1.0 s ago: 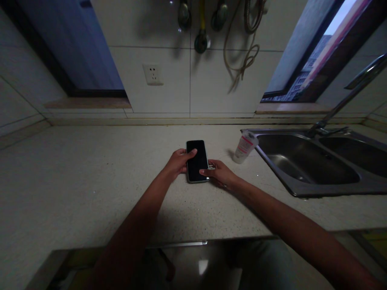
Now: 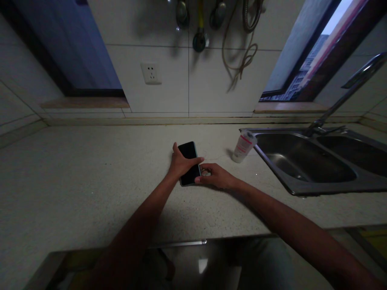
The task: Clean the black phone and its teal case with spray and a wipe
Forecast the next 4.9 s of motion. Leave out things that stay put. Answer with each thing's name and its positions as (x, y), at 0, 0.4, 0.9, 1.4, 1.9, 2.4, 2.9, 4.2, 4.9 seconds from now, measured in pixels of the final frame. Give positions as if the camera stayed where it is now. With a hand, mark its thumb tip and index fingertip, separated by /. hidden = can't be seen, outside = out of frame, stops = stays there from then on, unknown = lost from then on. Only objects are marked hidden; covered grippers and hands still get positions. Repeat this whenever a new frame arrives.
white and pink cleaner tube: (244, 147) (244, 147) (244, 147) (244, 147) (244, 147) (244, 147) (244, 147) hidden (218, 151)
small white wipe: (206, 172) (216, 154) (221, 157) (221, 157) (221, 157) (221, 157) (221, 157) (221, 157) hidden
left hand: (203, 159)/(175, 142) (197, 165)/(179, 148) (196, 165)/(179, 150) (164, 149)/(165, 156) (169, 153)/(169, 159) (173, 153)/(172, 159) (197, 164)/(175, 151) (193, 154)/(181, 146) (207, 153)/(206, 159)
right hand: (196, 181)/(196, 179) (218, 154)/(217, 148) (206, 166)/(203, 167) (201, 174)/(216, 177) (200, 171)/(211, 179) stops

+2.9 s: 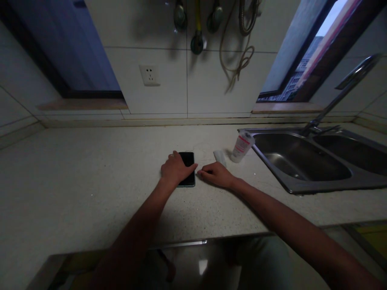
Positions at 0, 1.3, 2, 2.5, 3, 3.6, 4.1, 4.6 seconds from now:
white and pink cleaner tube: (242, 147) hidden (216, 151) (216, 154) (215, 156) (215, 156) (227, 148) (243, 138)
left hand: (196, 164)/(174, 152) (192, 155)/(180, 146) (206, 154)/(205, 159) (202, 155)/(202, 160) (199, 156)/(201, 162) (201, 156)/(203, 157) (203, 156)/(206, 147) (221, 167)/(219, 162)

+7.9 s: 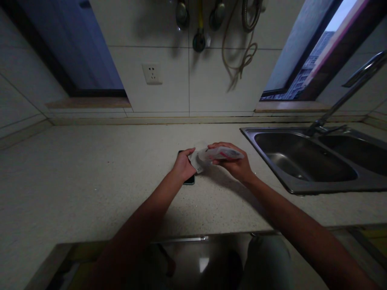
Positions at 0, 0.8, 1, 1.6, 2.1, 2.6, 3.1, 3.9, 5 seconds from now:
white and pink cleaner tube: (220, 155) (235, 140) (234, 141) (229, 144) (231, 144) (224, 149) (237, 141) (246, 142) (246, 142)
small white wipe: (197, 159) (199, 160) (198, 162) (198, 163) (199, 163) (198, 165) (203, 168) (204, 165) (208, 162)
left hand: (196, 150)/(202, 148) (194, 150)/(198, 149) (194, 150)/(196, 150) (204, 155)/(203, 156) (204, 155)/(209, 155) (205, 155)/(205, 156) (208, 159)/(209, 158) (206, 154)/(204, 150) (205, 150)/(201, 144)
right hand: (211, 164)/(212, 149) (245, 131)/(243, 133) (242, 133)/(241, 135) (240, 135)/(235, 138) (230, 139)/(231, 139) (215, 153)/(217, 145) (229, 142)/(234, 142) (225, 150)/(226, 143) (208, 159)/(208, 160)

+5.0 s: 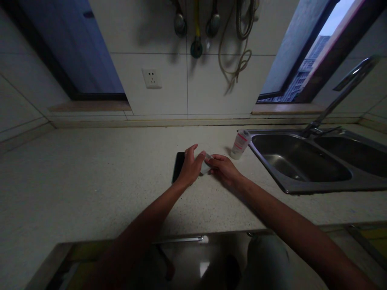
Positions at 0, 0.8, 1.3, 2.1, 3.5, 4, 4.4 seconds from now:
black phone in teal case: (180, 166) (184, 167) (188, 161) (209, 171) (209, 175) (198, 162) (196, 162)
small white wipe: (205, 164) (213, 162) (211, 162) (212, 145) (201, 158) (192, 174) (202, 165)
left hand: (203, 152)/(198, 146) (195, 165)/(182, 159) (193, 149)/(193, 154) (195, 149)/(213, 157) (191, 151)/(212, 155) (179, 149)/(201, 152) (177, 148)/(198, 149)
right hand: (205, 160)/(206, 161) (212, 153)/(214, 156) (211, 154)/(214, 157) (212, 156)/(205, 151) (202, 167)/(199, 155) (196, 190)/(189, 183) (207, 171)/(201, 168)

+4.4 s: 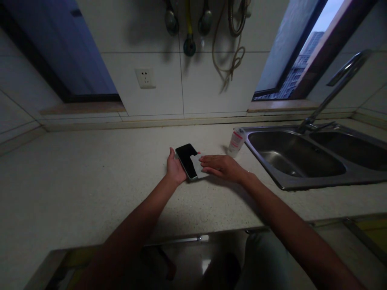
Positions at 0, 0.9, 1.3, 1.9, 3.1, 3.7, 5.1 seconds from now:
black phone in teal case: (191, 162) (208, 184) (209, 183) (192, 164) stops
small white wipe: (198, 165) (203, 162) (196, 167) (189, 178) hidden hidden (205, 159)
left hand: (172, 148)/(194, 149) (193, 154)/(218, 163) (189, 153)/(208, 160) (175, 151)/(191, 149) (186, 151)/(195, 152) (188, 151)/(196, 152) (189, 152)/(198, 153)
right hand: (203, 171)/(197, 168) (203, 159)/(199, 155) (199, 171)/(191, 169) (196, 187)/(192, 188) (213, 158)/(212, 158) (212, 159)/(212, 159) (204, 161)/(201, 157)

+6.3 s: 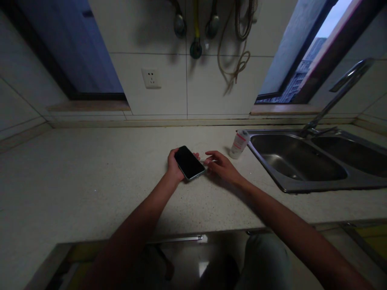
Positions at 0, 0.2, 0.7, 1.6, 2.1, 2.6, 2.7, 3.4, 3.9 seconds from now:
black phone in teal case: (189, 163) (190, 163) (191, 164) (192, 164) (193, 163) (193, 162) (194, 162) (194, 157) (197, 156)
right hand: (205, 162)/(204, 156) (203, 165)/(202, 159) (202, 167)/(200, 164) (200, 174)/(200, 171) (203, 179)/(204, 175) (201, 182)/(202, 174) (201, 182)/(201, 174) (202, 174)/(201, 166) (203, 172)/(202, 165)

